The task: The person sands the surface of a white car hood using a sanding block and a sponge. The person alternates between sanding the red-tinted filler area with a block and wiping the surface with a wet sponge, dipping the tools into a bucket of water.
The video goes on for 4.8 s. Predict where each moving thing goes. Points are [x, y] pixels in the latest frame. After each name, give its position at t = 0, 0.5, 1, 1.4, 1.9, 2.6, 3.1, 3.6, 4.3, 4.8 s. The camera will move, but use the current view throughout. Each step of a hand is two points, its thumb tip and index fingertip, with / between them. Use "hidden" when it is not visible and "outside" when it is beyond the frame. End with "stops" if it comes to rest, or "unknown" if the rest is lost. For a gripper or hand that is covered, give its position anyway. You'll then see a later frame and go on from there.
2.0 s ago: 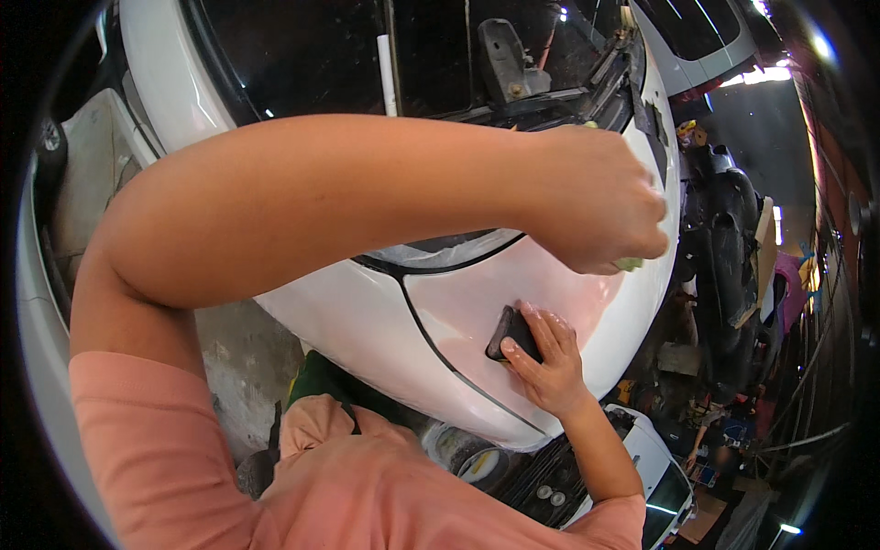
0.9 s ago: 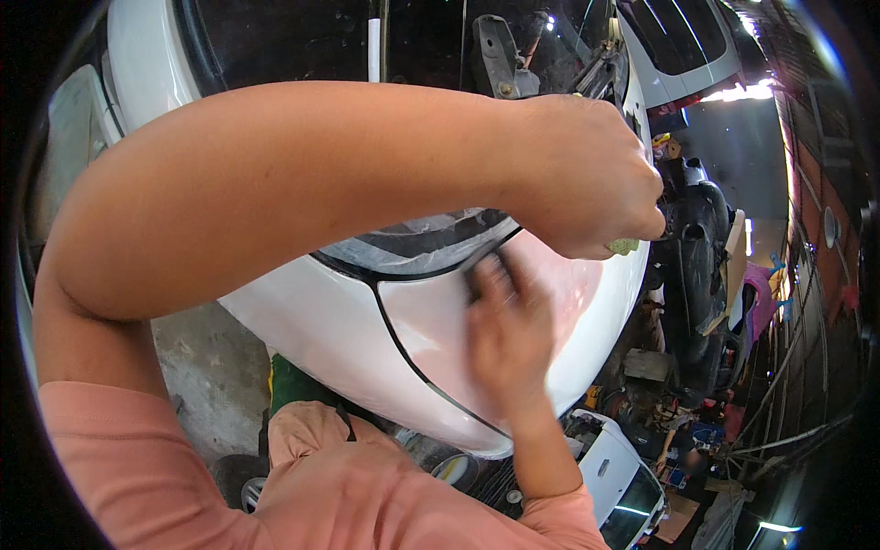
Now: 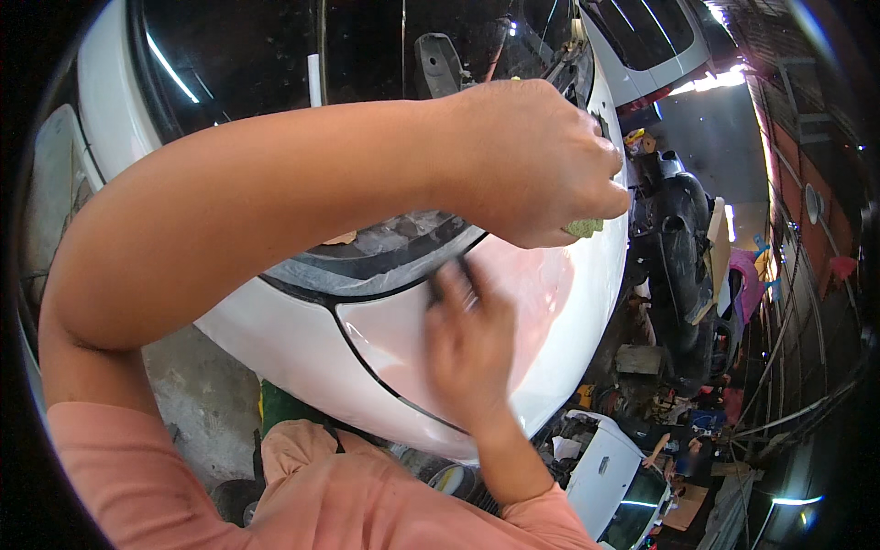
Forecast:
black sanding block: [451, 280] [479, 263] [470, 277] [461, 289] [449, 306] [534, 333] [550, 331] [527, 355] [552, 321] [551, 318]
green wiping cloth: [583, 227] [579, 232] [573, 292] [552, 265] [564, 223] [537, 281] [506, 306] [535, 283] [549, 242] [549, 242]
left hand: [558, 214]/[578, 192] [555, 221]/[578, 197] [556, 285]/[585, 262] [541, 259]/[571, 233] [562, 222]/[588, 202] [536, 284]/[556, 266] [501, 318]/[521, 299] [520, 302]/[546, 277] [484, 284]/[484, 220] [441, 399]/[449, 352]
right hand: [444, 310]/[447, 268] [475, 285]/[480, 263] [526, 246]/[535, 220] [469, 283]/[469, 259] [444, 332]/[441, 299] [527, 352]/[530, 326] [538, 343]/[546, 323] [511, 368]/[523, 347] [539, 331]/[551, 314] [539, 327]/[551, 310]

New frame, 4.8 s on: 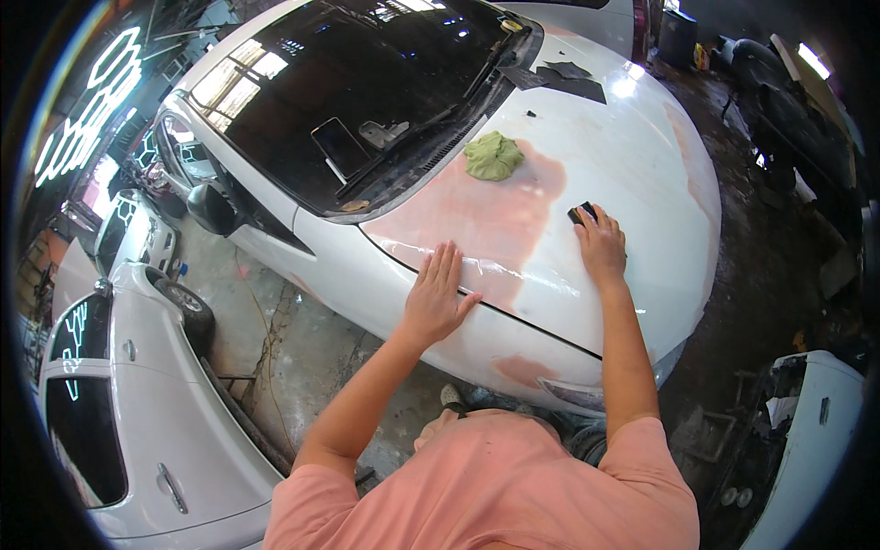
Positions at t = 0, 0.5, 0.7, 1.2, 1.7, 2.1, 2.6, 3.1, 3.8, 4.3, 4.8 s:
black sanding block: [584, 216] [585, 215] [559, 227] [511, 260] [411, 233] [424, 233] [407, 231] [384, 227] [398, 233] [647, 315] [610, 458]
left hand: [477, 295]/[455, 250] [464, 264]/[427, 225] [486, 295]/[447, 252] [358, 217]/[349, 195] stops
right hand: [578, 229]/[581, 210] [579, 228]/[583, 210] [557, 242]/[557, 221] [516, 285]/[499, 264] [417, 254]/[395, 238] [428, 253]/[411, 238] [419, 254]/[394, 237] [401, 251]/[378, 236] [403, 254]/[387, 238] [646, 324]/[651, 302] [582, 471]/[591, 469]

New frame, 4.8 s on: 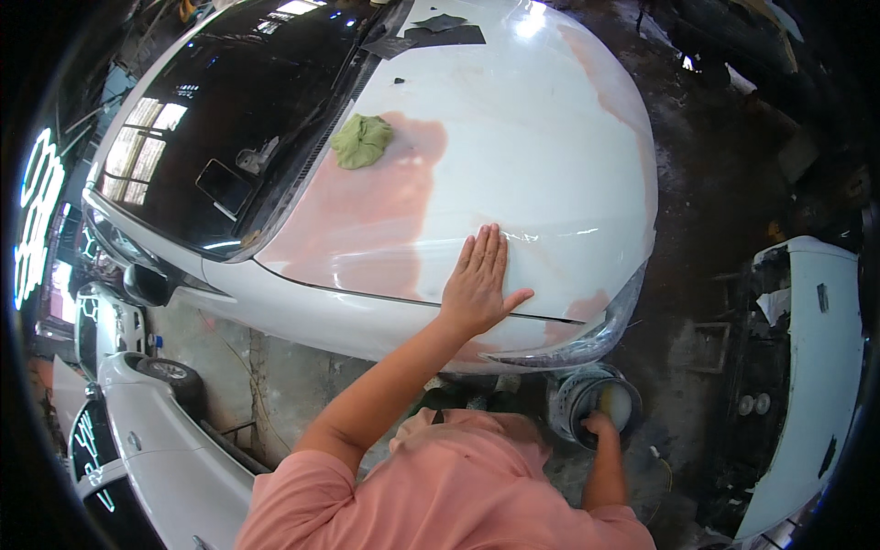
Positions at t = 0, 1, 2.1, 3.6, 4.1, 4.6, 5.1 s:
black sanding block: [605, 401] [539, 313] [416, 261] [322, 269] [353, 272] [291, 279] [369, 261]
left hand: [528, 292]/[499, 235] [329, 279]/[317, 261] [266, 246]/[258, 227] [268, 268]/[264, 247] [270, 274]/[274, 263] [258, 271]/[264, 246] [257, 275]/[263, 248]
right hand: [581, 423]/[590, 417] [532, 334]/[536, 305] [426, 287]/[400, 274] [318, 291]/[311, 268] [342, 279]/[356, 265] [291, 286]/[302, 269] [350, 270]/[369, 254]

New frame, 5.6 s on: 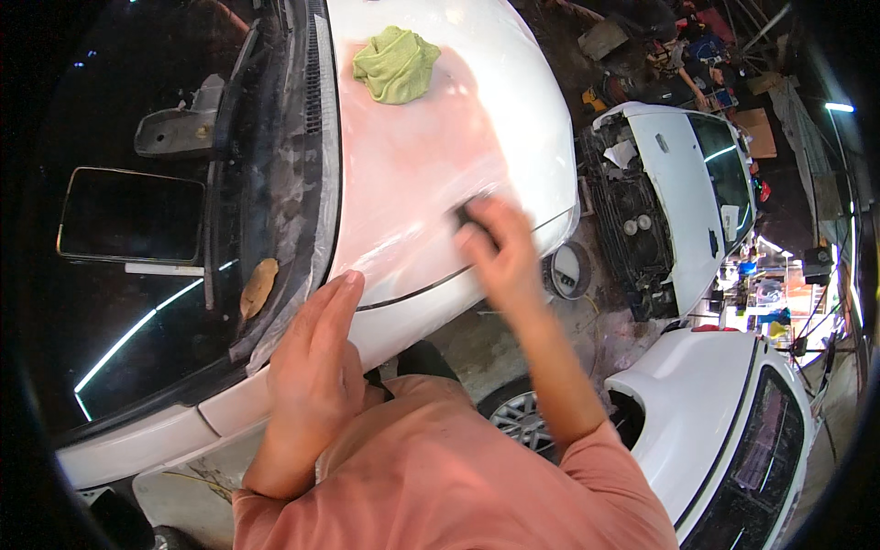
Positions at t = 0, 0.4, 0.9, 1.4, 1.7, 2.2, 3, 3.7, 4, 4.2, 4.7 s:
black sanding block: [476, 223] [476, 232] [494, 212] [529, 200] [517, 214] [535, 212] [448, 205] [433, 256] [515, 194] [470, 244] [473, 231]
left hand: [323, 341]/[351, 283] [331, 336]/[353, 277] [330, 338]/[356, 280] [334, 335]/[362, 278] [331, 335]/[359, 281] [331, 314]/[358, 272] [454, 228]/[444, 180] [435, 288]/[445, 254] [503, 222]/[511, 202] [470, 269]/[482, 244] [473, 252]/[485, 224]
right hand: [461, 248]/[471, 218] [469, 247]/[474, 216] [490, 220]/[497, 198] [508, 196]/[517, 184] [506, 214]/[516, 198] [523, 188]/[532, 188] [505, 201]/[466, 187] [534, 135]/[547, 133] [540, 136]/[552, 134] stops

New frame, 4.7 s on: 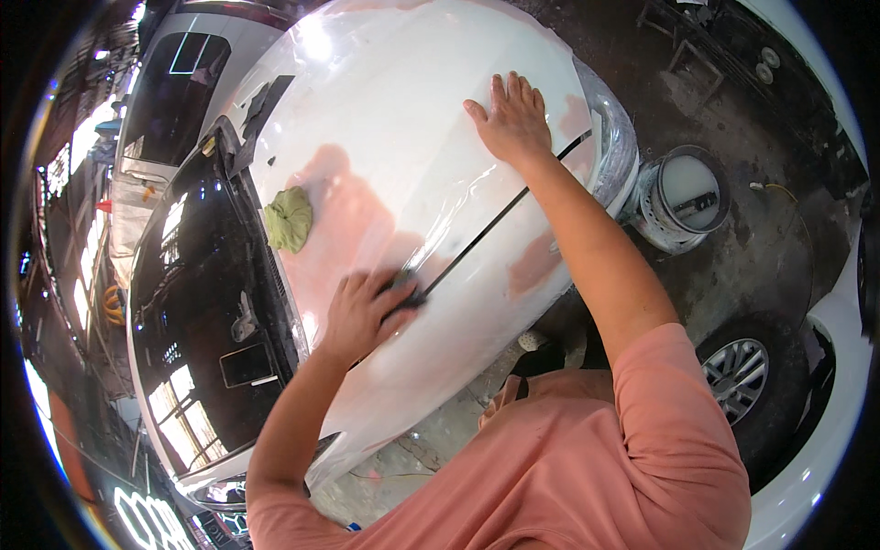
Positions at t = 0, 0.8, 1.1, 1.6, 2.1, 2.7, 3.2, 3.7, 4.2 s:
black sanding block: [400, 293] [406, 257] [419, 230] [428, 197] [435, 181] [423, 233] [417, 238] stops
left hand: [414, 307]/[413, 277] [417, 279]/[411, 250] [430, 247]/[424, 223] [438, 219]/[430, 196] [444, 204]/[433, 179] [428, 264]/[426, 235] [424, 272]/[424, 241] [417, 275]/[421, 247] [419, 272]/[416, 244]

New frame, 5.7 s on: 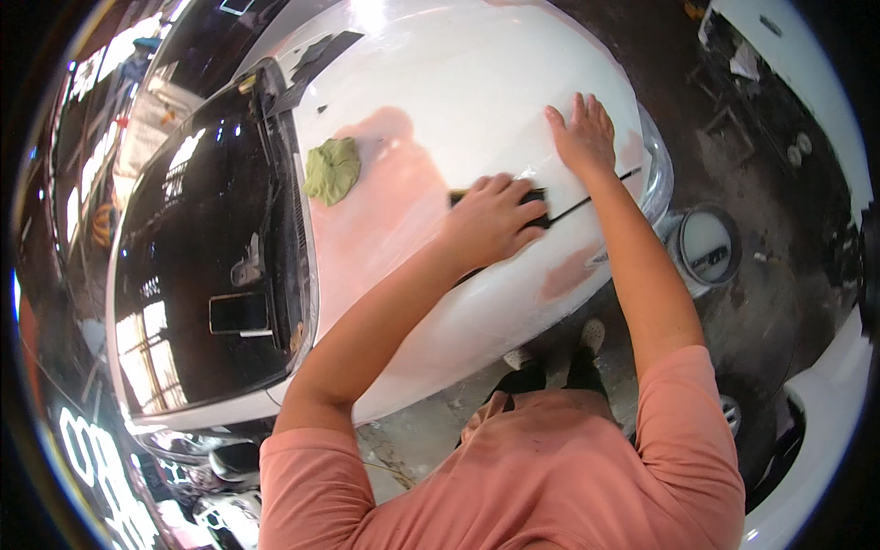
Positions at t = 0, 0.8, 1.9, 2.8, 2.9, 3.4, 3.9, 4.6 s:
black sanding block: [520, 206] [314, 280] [344, 228] [337, 226] [338, 224] [327, 224] [350, 249] [408, 167]
left hand: [527, 241]/[531, 217] [337, 297]/[307, 268] [311, 203]/[333, 181] [303, 202]/[325, 177] [302, 201]/[323, 175] [292, 198]/[316, 181] [349, 224]/[358, 202] [424, 187]/[403, 155]
right hand: [548, 110]/[582, 94] [431, 226]/[472, 182] [499, 164]/[548, 141] [396, 282]/[434, 239] [385, 303]/[415, 260] [475, 198]/[512, 161] [554, 140]/[582, 128] [473, 200]/[494, 166]

